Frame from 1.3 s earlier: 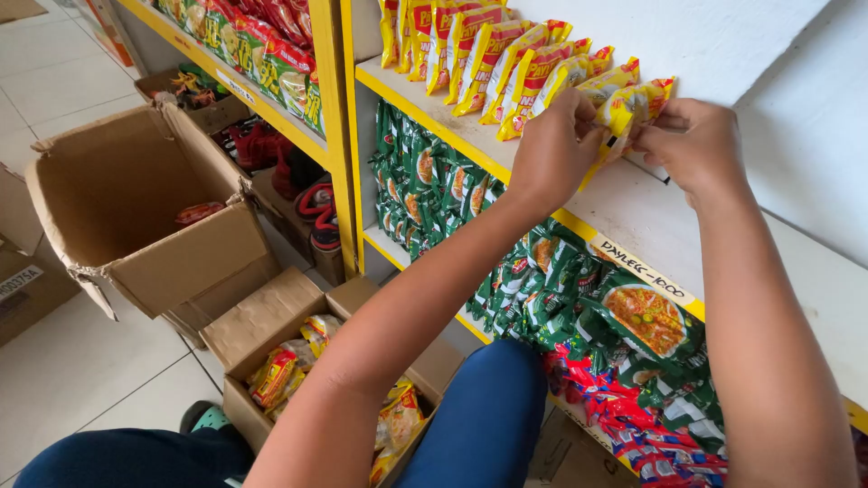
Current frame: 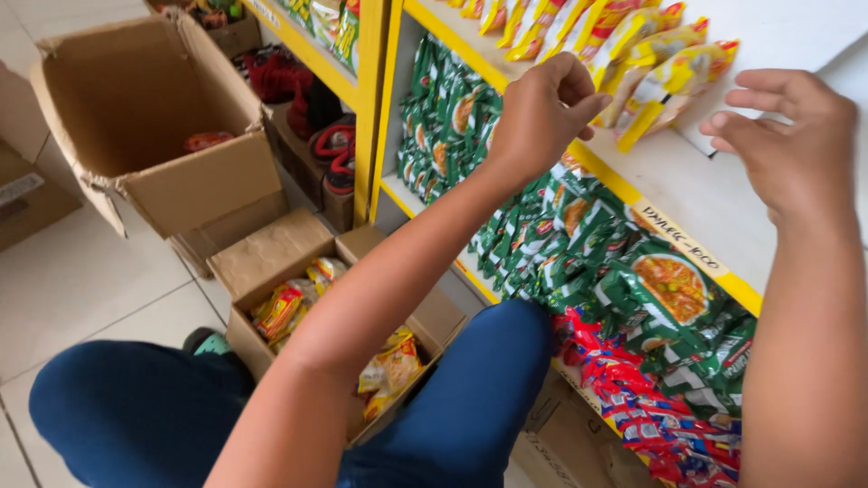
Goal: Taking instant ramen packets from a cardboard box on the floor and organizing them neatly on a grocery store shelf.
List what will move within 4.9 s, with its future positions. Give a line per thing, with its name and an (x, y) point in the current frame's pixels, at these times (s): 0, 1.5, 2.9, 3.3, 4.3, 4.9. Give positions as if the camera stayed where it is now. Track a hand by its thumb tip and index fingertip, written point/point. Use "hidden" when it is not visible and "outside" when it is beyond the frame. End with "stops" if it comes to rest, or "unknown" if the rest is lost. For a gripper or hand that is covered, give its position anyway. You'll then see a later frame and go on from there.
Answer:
yellow instant ramen packet: hidden (318, 332) (314, 297) (318, 289) (514, 197) (721, 113)
left hand: (605, 95)/(583, 101) (313, 349)/(300, 333) (284, 297)/(276, 294) (288, 292)/(287, 288) (461, 214)/(463, 189) (672, 161)/(680, 127)
right hand: (719, 120)/(742, 81) (342, 335)/(339, 321) (336, 310)/(338, 307) (344, 299)/(346, 295) (553, 223)/(560, 213) (737, 122)/(745, 120)

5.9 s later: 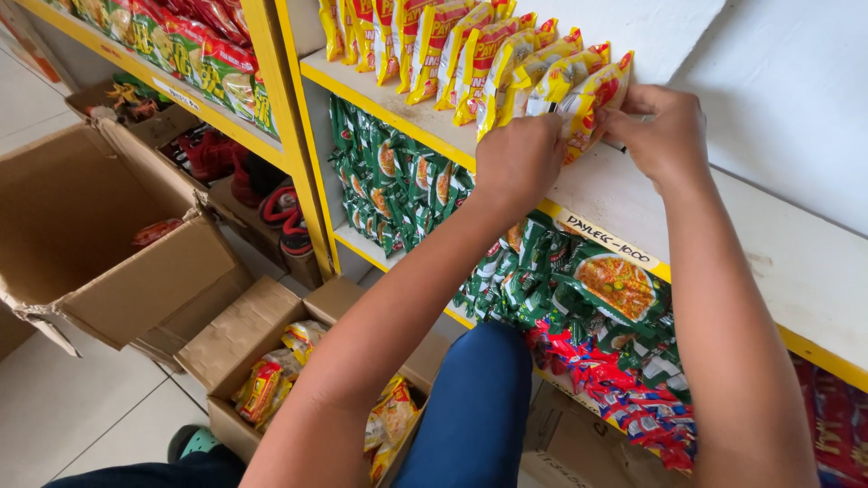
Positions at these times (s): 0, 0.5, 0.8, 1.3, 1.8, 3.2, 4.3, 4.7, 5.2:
yellow instant ramen packet: (597, 102) (594, 105) (597, 103) (587, 104) (572, 85) (643, 91) stops
left hand: (558, 142)/(552, 141) (555, 142)/(547, 135) (560, 148)/(544, 144) (559, 137)/(546, 136) (532, 111)/(533, 111) (477, 169)/(463, 192) (394, 410)/(405, 411) (410, 416)/(418, 415) (410, 425)/(410, 428)
right hand: (602, 113)/(607, 97) (603, 111)/(606, 96) (610, 117)/(608, 96) (596, 117)/(607, 81) (580, 95)/(603, 67) (614, 132)/(612, 121) (388, 360)/(376, 360) (405, 377)/(403, 378) (408, 393)/(415, 378)

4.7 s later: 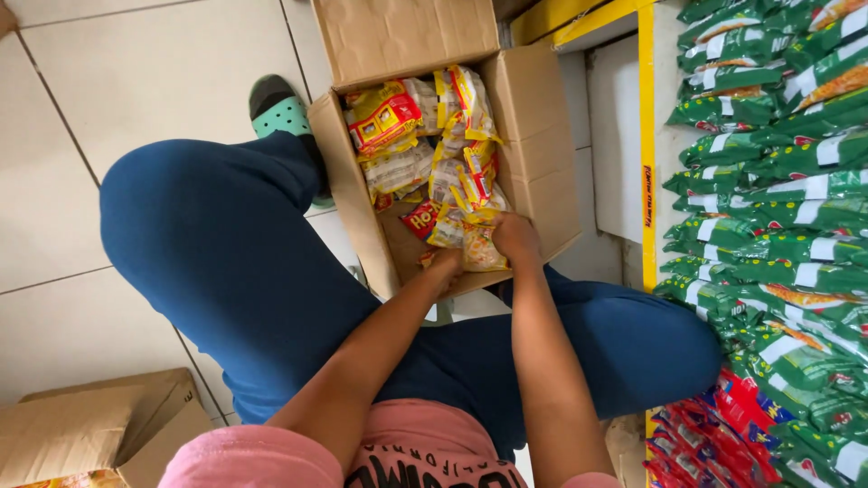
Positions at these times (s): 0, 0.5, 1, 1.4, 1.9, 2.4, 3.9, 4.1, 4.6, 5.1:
yellow instant ramen packet: (479, 245) (456, 242) (447, 251) (441, 244) (471, 217) (792, 395) outside outside outside outside
left hand: (463, 252)/(467, 254) (453, 252)/(448, 251) (434, 253)/(431, 255) (419, 228)/(415, 226) (421, 182)/(418, 177) (619, 262)/(628, 234) outside outside outside outside
right hand: (497, 228)/(493, 225) (482, 238)/(497, 230) (460, 248)/(467, 244) (451, 246)/(466, 251) (489, 218)/(493, 210) (722, 345)/(736, 327) outside outside outside outside

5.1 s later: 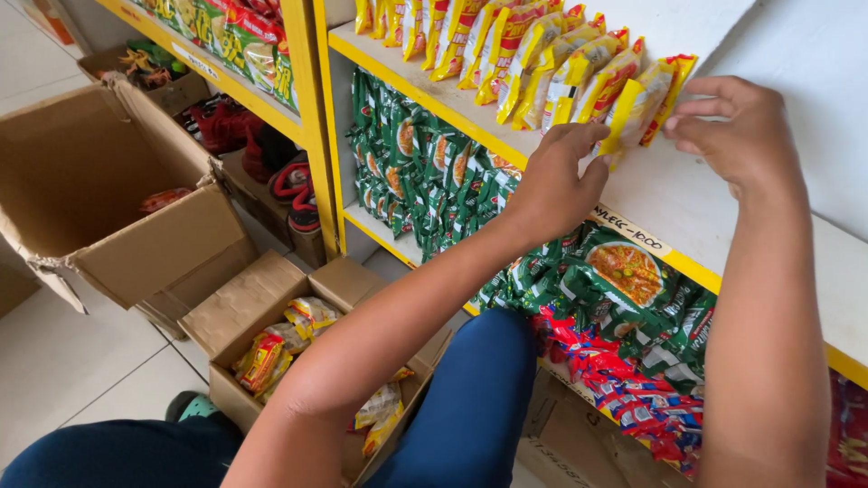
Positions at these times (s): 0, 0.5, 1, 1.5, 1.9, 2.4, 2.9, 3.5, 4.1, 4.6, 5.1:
yellow instant ramen packet: (647, 104) (682, 145) stops
yellow instant ramen packet: hidden hidden hidden (351, 379) (367, 395) (370, 393) (379, 395) (352, 373) (322, 356) (296, 330) (307, 168)
left hand: (604, 162)/(606, 128) (432, 229)/(435, 195) (300, 334)/(302, 325) (347, 392)/(350, 388) (361, 401)/(360, 390) (362, 387)/(352, 380) (348, 401)/(344, 384) (329, 384)/(322, 390) (288, 361)/(287, 371) (257, 341)/(257, 341) (266, 210)/(262, 194)
right hand: (675, 131)/(686, 91) (482, 222)/(479, 184) (324, 330)/(313, 323) (378, 358)/(368, 352) (391, 376)/(389, 360) (386, 402)/(401, 380) (412, 396)/(406, 394) (374, 383)/(375, 379) (350, 360)/(348, 353) (329, 337)/(328, 328) (350, 186)/(354, 163)

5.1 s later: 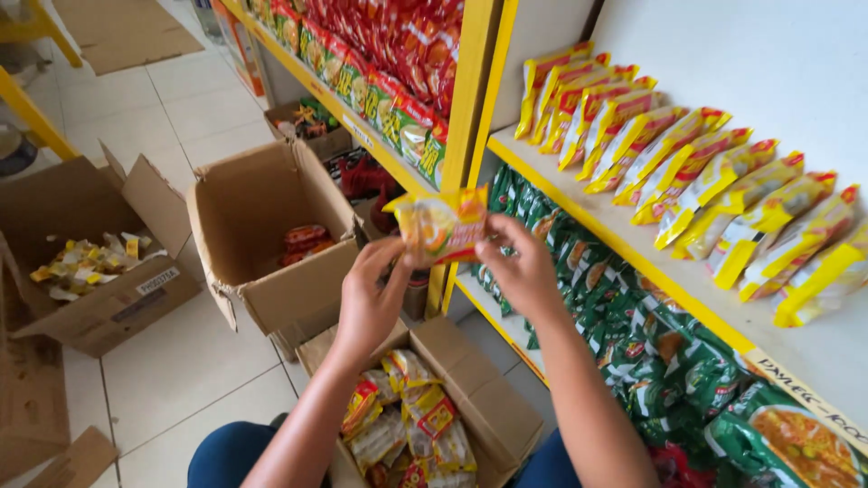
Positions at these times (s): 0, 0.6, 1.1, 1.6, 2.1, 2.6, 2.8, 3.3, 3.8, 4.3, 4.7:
yellow instant ramen packet: (441, 225) outside outside outside (592, 3) hidden hidden hidden hidden hidden hidden
yellow instant ramen packet: (378, 439) (378, 439) (378, 439) (378, 439) (378, 439) (378, 439) (378, 439) (378, 439) (370, 460) (381, 453) (385, 453)
left hand: (406, 260)/(404, 245) (568, 50)/(576, 34) (572, 38)/(577, 36) (575, 35)/(576, 35) (565, 30)/(562, 33) (493, 174)/(499, 156) (429, 303)/(432, 290) (363, 442)/(361, 435) (360, 457)/(342, 458) (359, 458)/(362, 438) (356, 454)/(365, 426)
right hand: (478, 246)/(482, 225) (621, 9)/outside (596, 16)/outside (589, 15)/(606, 2) (602, 15)/(618, 1) (533, 162)/(529, 138) (446, 311)/(436, 290) (391, 442)/(383, 427) (390, 466)/(389, 440) (397, 470)/(395, 453) (400, 457)/(399, 455)

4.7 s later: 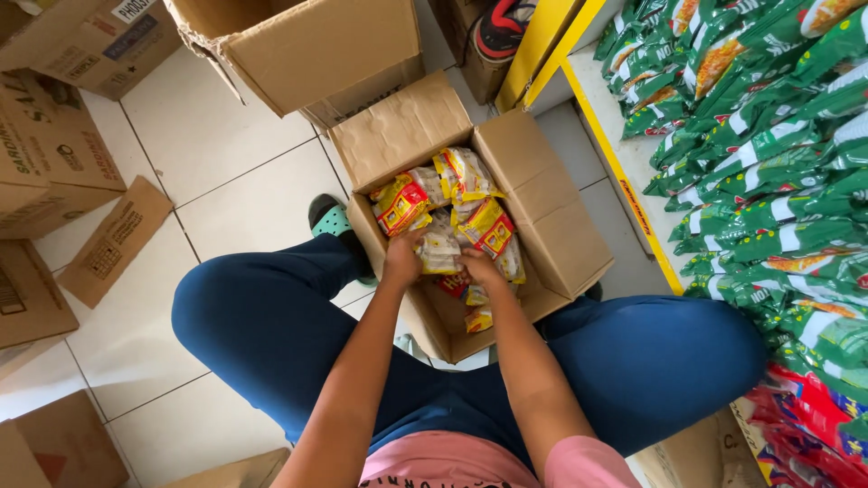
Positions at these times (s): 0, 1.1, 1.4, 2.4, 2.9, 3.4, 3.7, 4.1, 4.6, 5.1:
yellow instant ramen packet: (438, 248) (430, 250) (447, 277) hidden hidden hidden hidden hidden hidden hidden
left hand: (413, 252)/(425, 228) (420, 212)/(416, 209) (419, 195)/(418, 191) unknown
right hand: (454, 257)/(453, 254) (464, 227)/(464, 223) (480, 207)/(484, 200) unknown

